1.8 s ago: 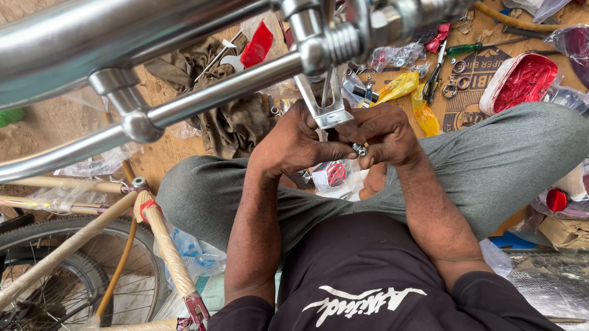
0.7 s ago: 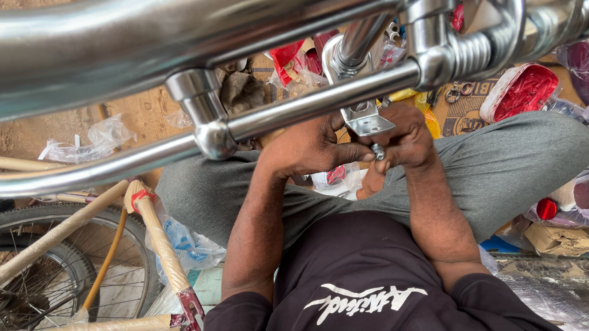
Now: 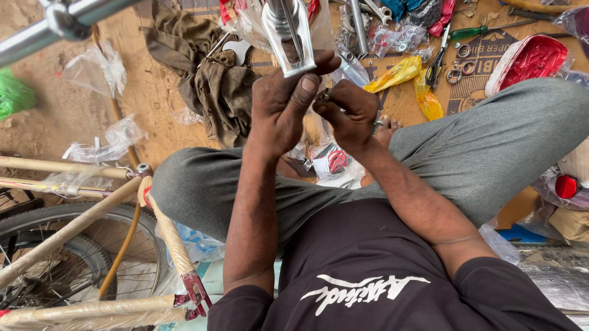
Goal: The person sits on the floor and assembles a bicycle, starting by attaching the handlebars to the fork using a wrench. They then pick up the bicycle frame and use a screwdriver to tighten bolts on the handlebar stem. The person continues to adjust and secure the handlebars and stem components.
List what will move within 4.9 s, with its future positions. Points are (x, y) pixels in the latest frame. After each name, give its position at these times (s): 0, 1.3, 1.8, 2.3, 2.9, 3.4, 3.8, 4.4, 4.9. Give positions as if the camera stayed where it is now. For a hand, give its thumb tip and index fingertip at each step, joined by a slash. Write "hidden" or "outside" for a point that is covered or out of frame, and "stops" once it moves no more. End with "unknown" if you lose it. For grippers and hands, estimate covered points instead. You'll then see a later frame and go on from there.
wrapped bicycle frame with fork and chrome handlebars: (290, 41) (304, 27) (310, 37) (316, 46) (307, 68) (342, 57) (308, 42) (308, 55) (313, 60)
small steel bolt with nut: (323, 96) hidden (324, 73) hidden hidden (345, 51) (335, 62) (324, 74) (326, 58)
left hand: (313, 80)/(325, 51) (324, 72)/(327, 55) unknown
right hand: (317, 105)/(321, 102) (320, 90)/(310, 81) (317, 85)/(307, 84) (329, 81)/(309, 94) (326, 70)/(314, 78) (342, 66)/(330, 58) (322, 73)/(314, 64) (317, 87)/(308, 76) (321, 72)/(325, 59)

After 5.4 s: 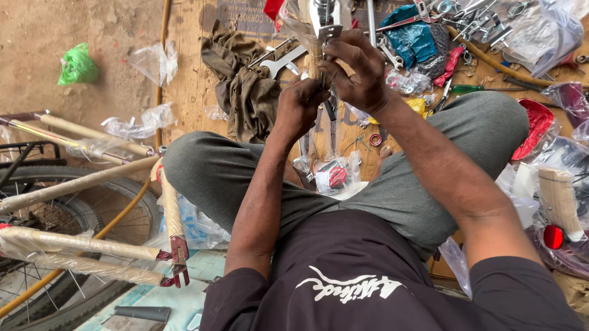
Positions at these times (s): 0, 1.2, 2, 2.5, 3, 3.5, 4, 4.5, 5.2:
wrapped bicycle frame with fork and chrome handlebars: (319, 51) (315, 65) (317, 59) (322, 59) (321, 58) (316, 65) (313, 64) (313, 54) (313, 59)

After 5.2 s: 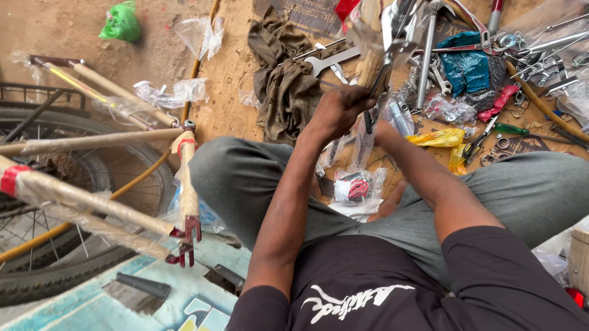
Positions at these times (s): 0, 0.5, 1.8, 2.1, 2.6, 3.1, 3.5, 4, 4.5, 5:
wrapped bicycle frame with fork and chrome handlebars: (375, 66) (379, 66) (382, 49) (388, 45) (388, 49) (386, 51) (381, 55) (382, 43) stops
dark metal pliers: hidden hidden (387, 81) (416, 75) (385, 89) (409, 89) (418, 86) (383, 90) (390, 87) (411, 80)
left hand: (373, 102)/(370, 95) (373, 96)/(373, 89) (370, 97)/(366, 95) (367, 91)/(366, 90) (366, 100)/(369, 95) (370, 98)/(368, 94) stops
right hand: (346, 124)/(344, 112) (432, 105)/(432, 92) (394, 107)/(382, 102) (434, 100)/(426, 102) (384, 112)/(373, 105) (419, 118)/(410, 104) (436, 101)/(435, 119) (390, 117)/(374, 109) (394, 111)/(383, 113) (426, 106)/(427, 109)

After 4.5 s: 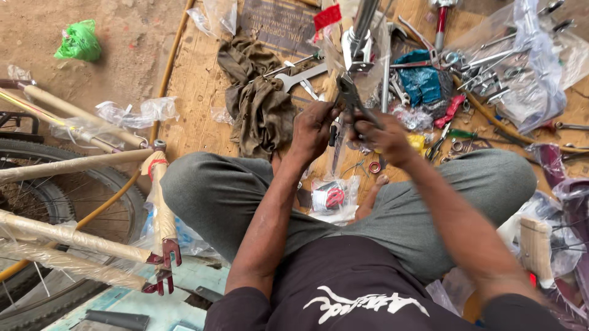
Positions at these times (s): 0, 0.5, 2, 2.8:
wrapped bicycle frame with fork and chrome handlebars: (350, 64) (346, 66) (306, 79) (308, 72)
dark metal pliers: (354, 103) (371, 96) (377, 106) hidden
left hand: (335, 111)/(335, 107) (335, 110)/(333, 107) (312, 101)/(308, 102) (263, 74)/(278, 88)
right hand: (359, 124)/(350, 126) (386, 118)/(387, 121) (382, 114)/(383, 116) (409, 33)/(415, 37)

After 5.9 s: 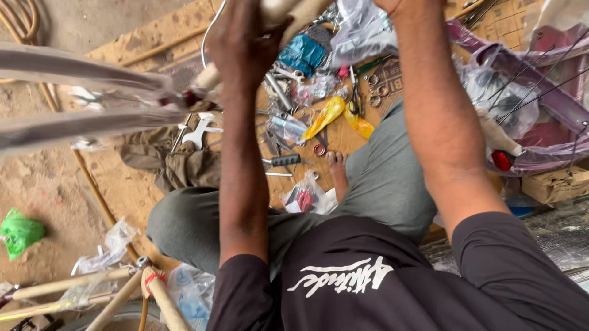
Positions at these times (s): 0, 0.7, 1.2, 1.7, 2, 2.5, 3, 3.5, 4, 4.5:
wrapped bicycle frame with fork and chrome handlebars: (267, 32) (228, 85) (248, 82) (309, 73) (299, 62) (291, 37) (289, 38) (286, 39) (283, 43) (288, 39)
clear plastic bag of metal parts: (364, 32) (364, 32) (364, 32) (364, 32) outside outside outside (359, 2) (367, 5) outside
left hand: (291, 18)/(258, 0) (274, 127)/(254, 92) (296, 144)/(285, 129) (265, 103)/(246, 93) (256, 85)/(242, 78) (243, 63)/(232, 62) stops
right hand: outside (345, 58)/(345, 50) (318, 57)/(322, 49) (327, 21)/(326, 5) (347, 2)/outside outside outside (340, 6)/(344, 1) (332, 14)/(334, 10) (335, 26)/(335, 22)

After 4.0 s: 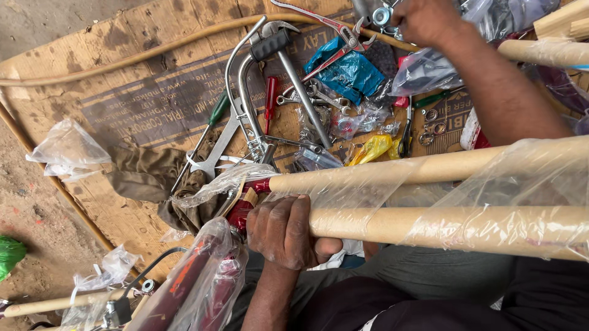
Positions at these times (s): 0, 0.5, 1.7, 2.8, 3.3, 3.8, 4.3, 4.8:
wrapped bicycle frame with fork and chrome handlebars: (396, 202) (404, 199) (418, 208) stops
small silver clamp bracket: hidden hidden (335, 24) (301, 21) (302, 16) (306, 27) (317, 34) (320, 28)
clear plastic bag of metal parts: (460, 46) (483, 29) (483, 29) (482, 26) (480, 32) (465, 43) (463, 46) (476, 41)
left hand: (337, 246)/(304, 195) (339, 247)/(305, 195) (345, 34)/(332, 17) (316, 30)/(304, 10) (309, 26)/outside (318, 37)/(306, 7) (323, 48)/(314, 17) (328, 43)/(318, 11)
right hand: (399, 31)/(401, 24) (398, 45)/(397, 38) (378, 9)/(368, 1) outside (392, 32)/(397, 21) (419, 10)/(418, 9) (445, 3)/outside (425, 18)/(437, 6)

